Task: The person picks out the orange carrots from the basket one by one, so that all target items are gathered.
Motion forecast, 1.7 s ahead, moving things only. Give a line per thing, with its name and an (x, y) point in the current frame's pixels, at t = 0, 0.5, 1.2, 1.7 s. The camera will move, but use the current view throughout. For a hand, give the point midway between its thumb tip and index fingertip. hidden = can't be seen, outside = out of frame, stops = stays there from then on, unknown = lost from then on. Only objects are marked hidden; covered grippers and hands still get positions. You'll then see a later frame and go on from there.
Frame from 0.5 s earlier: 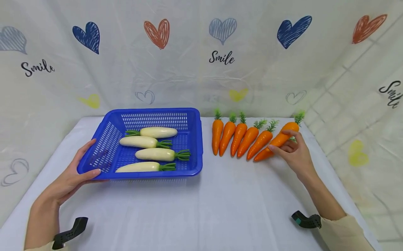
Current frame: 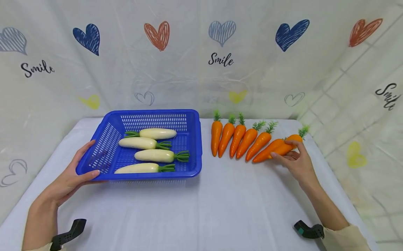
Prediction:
orange carrot with green top: (286, 146) (286, 154) (279, 155) (278, 158)
right hand: (285, 148) (285, 154) (284, 152) (284, 140)

